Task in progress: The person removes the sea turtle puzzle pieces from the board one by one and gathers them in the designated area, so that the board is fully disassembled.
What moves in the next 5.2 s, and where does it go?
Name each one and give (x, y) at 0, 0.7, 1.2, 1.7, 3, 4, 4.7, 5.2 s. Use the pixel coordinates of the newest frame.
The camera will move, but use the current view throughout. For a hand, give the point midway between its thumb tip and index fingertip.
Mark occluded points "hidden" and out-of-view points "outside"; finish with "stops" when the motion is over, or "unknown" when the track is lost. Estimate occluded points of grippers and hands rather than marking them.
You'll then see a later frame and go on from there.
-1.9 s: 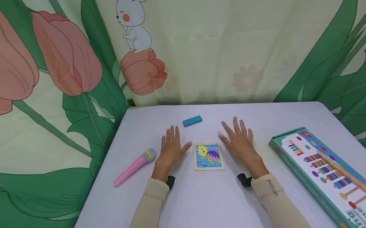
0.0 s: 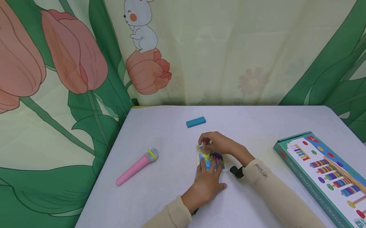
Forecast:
puzzle piece with yellow turtle face: (204, 147) (230, 146) stops
blue and yellow edge puzzle piece: (210, 149) (210, 149) (210, 149) (210, 149) (238, 145) (240, 142) (240, 145) (240, 145)
right hand: (204, 148) (230, 143) (229, 143) (227, 144) (241, 145) (234, 146) (218, 151) (222, 147)

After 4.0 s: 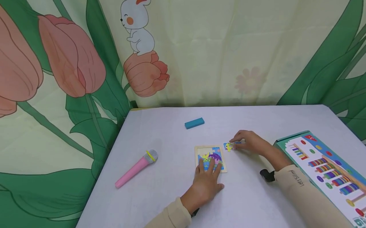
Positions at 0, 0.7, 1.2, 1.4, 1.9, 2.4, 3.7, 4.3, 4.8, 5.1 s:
blue corner puzzle piece with purple tab: (216, 150) (216, 150) (217, 150) (230, 143) (248, 145) stops
blue puzzle piece with turtle neck: (202, 157) (202, 157) (202, 157) (202, 157) (202, 157) (202, 157) (202, 157) (209, 152) (230, 155) (229, 155)
left hand: (225, 176) (225, 176) (225, 177) (225, 176) (225, 177) (225, 178) (228, 186) stops
right hand: (233, 147) (217, 152) (220, 147) (233, 142) (252, 143) (252, 143) (203, 160) (211, 150) (231, 155) (229, 153)

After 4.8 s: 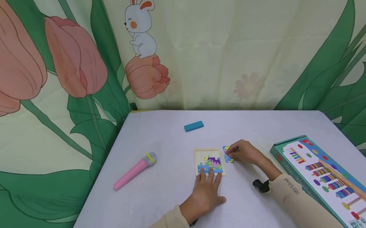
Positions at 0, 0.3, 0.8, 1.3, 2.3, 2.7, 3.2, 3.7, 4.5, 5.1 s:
purple and yellow-green center puzzle piece: (209, 161) (209, 161) (209, 161) (210, 160) (241, 158) stops
purple shell edge puzzle piece: (217, 161) (217, 161) (217, 162) (217, 162) (249, 158) stops
right hand: (230, 157) (228, 156) (210, 160) (212, 157) (242, 153) (242, 155) (241, 154) (243, 155) (243, 159) (245, 161)

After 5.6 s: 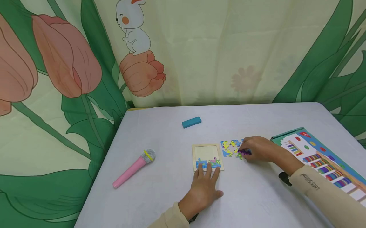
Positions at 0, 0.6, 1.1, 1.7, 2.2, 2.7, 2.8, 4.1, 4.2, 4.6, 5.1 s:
blue water corner puzzle piece: (200, 163) (200, 163) (200, 163) (200, 163) (200, 163) (200, 163) (200, 164) (215, 157) (225, 158) (231, 164) (230, 164)
left hand: (223, 182) (224, 182) (224, 182) (224, 182) (223, 181) (206, 167) (200, 161) stops
right hand: (243, 156) (248, 154) (249, 155) (252, 154) (233, 154) (211, 157) (206, 160) (218, 154) (225, 156) (232, 162) (231, 162)

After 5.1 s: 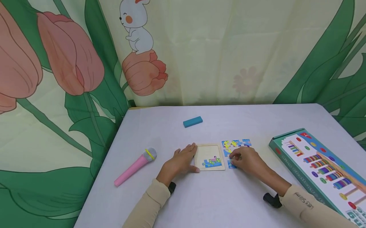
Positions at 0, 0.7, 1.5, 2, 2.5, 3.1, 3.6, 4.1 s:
blue and green edge puzzle piece: (209, 163) (208, 164) (209, 162) (243, 162) (245, 165) hidden hidden (245, 165)
blue corner puzzle piece with pink tab: (217, 162) (217, 162) (217, 162) (217, 162) (217, 162) (218, 162) (219, 161) (256, 163)
right hand: (232, 162) (211, 165) (214, 160) (247, 160) (247, 162) (223, 161) (222, 158) (258, 156)

